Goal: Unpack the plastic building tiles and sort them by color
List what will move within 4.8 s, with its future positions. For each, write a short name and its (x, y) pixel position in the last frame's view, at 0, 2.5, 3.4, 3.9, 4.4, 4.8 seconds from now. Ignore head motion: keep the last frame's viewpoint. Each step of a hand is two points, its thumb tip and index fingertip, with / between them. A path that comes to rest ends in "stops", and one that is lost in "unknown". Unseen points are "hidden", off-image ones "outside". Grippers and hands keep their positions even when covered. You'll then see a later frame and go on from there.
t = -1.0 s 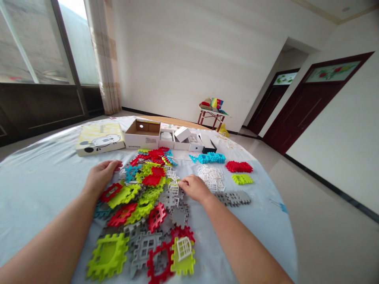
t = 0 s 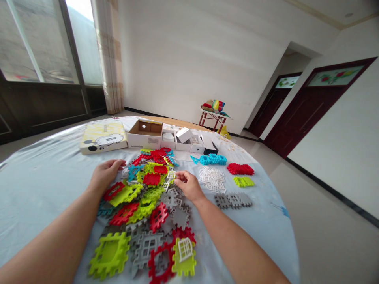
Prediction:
gray tile with round opening: hidden hidden (177, 199) (179, 196) (191, 179) (190, 190)
right hand: (175, 181)/(175, 175) (259, 181)/(258, 175) (185, 191)/(184, 194) (179, 194)/(181, 194) (193, 183)/(193, 181) (186, 198)/(186, 184)

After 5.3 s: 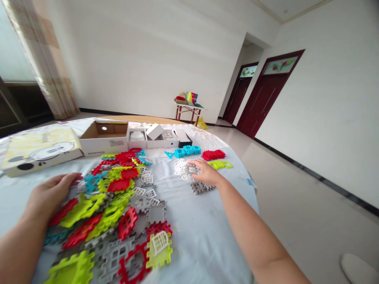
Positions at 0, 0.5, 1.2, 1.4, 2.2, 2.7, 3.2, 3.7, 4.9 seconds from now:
gray tile with round opening: (191, 170) (218, 177) hidden hidden hidden hidden hidden hidden hidden
solid gray square tile: (156, 214) (156, 214) (156, 214) (156, 214) (173, 186) (172, 190) (209, 179) hidden hidden
white grid window piece: (154, 202) (154, 202) (154, 202) (154, 202) (154, 202) (154, 202) (154, 202) (154, 202) (178, 165)
right hand: (194, 177)/(187, 164) (222, 183)/(212, 174) (199, 185)/(191, 175) (167, 213)/(159, 197) (170, 191)/(166, 184) (172, 198)/(167, 184) (212, 185)/(203, 172) (171, 195)/(165, 188) (181, 167)/(179, 162)

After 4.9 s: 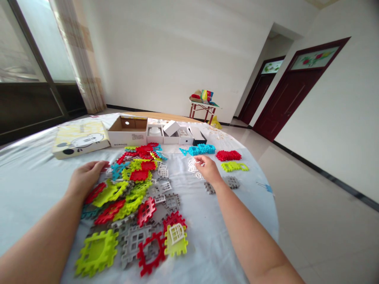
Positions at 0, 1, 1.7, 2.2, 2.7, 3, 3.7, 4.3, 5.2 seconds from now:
small white window piece: (166, 186) (194, 162) hidden hidden hidden hidden hidden hidden hidden
white lattice insert: (163, 170) (163, 170) (162, 170) (185, 153) hidden hidden hidden hidden hidden
white arched window insert: hidden hidden hidden (160, 170) (160, 170) (162, 171) (161, 169) (184, 160) hidden
right hand: (196, 164)/(194, 159) (193, 165)/(190, 157) (167, 173)/(168, 170) (186, 154)/(188, 153) (165, 171)/(162, 166) (163, 175)/(157, 171) (171, 166)/(169, 164) (178, 163)/(180, 158) (174, 177)/(172, 176)

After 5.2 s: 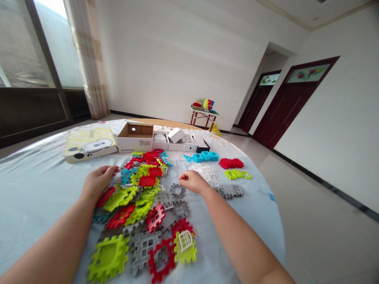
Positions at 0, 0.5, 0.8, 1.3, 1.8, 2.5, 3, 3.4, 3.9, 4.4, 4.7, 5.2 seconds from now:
gray tile with round hole: (178, 190) (183, 174) (182, 187) (198, 180) (218, 189) hidden hidden hidden hidden hidden hidden hidden
gray grid tile: (164, 197) (164, 197) (164, 197) (164, 197) (164, 197) (164, 197) (188, 182) (217, 190) hidden hidden hidden hidden
gray cutout tile: (180, 210) (180, 210) (180, 210) (180, 210) (180, 210) (180, 210) (180, 210) (180, 210) (180, 210) (182, 204) (186, 181) (184, 187)
right hand: (180, 184)/(178, 182) (183, 178)/(183, 176) (184, 187)/(185, 178) (195, 189)/(191, 174) (215, 196)/(209, 182) (177, 203)/(170, 186) (189, 195)/(186, 176) (220, 196)/(215, 180) (198, 200)/(193, 184) (186, 197)/(184, 197) (188, 184)/(188, 181) (184, 195)/(182, 182)

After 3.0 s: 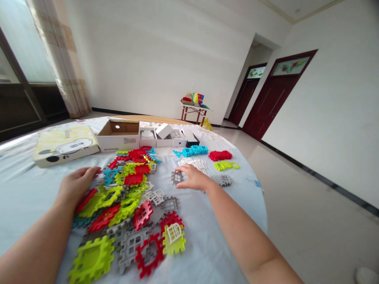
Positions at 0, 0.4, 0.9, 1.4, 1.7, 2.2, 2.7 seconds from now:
gray grid tile: (177, 177) (207, 182) hidden hidden hidden hidden hidden
gray cutout tile: (169, 204) (169, 204) (169, 204) (171, 199) (174, 176) (173, 182) (213, 170)
right hand: (177, 190)/(174, 171) (209, 187)/(204, 173) (187, 193)/(182, 179) (175, 192)/(173, 192) (177, 179)/(177, 176) (173, 190)/(171, 178) (218, 176)/(210, 164)

